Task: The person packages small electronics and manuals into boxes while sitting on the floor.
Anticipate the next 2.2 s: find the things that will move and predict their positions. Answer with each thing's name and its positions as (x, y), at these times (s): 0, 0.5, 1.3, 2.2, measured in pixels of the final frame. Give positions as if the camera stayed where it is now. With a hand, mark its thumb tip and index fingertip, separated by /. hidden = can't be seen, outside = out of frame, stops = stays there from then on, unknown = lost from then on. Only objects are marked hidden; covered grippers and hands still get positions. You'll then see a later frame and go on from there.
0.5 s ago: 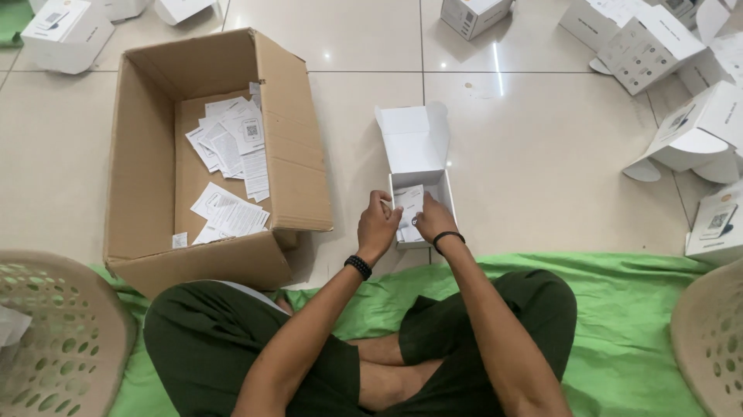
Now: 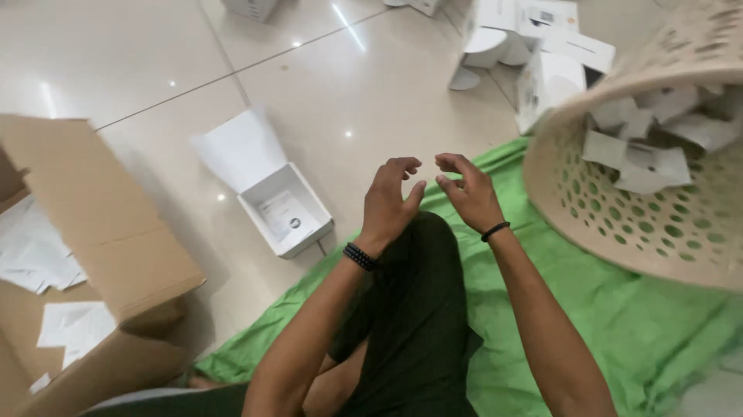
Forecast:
white folded cardboard insert: (606, 151) (624, 144) (609, 206) hidden
left hand: (424, 185)/(417, 164) (534, 226)/(530, 209) (522, 215)/(516, 203) (121, 308)/(100, 298)
right hand: (439, 180)/(438, 157) (611, 172)/(624, 159) (594, 234)/(600, 219) (154, 343)/(134, 345)

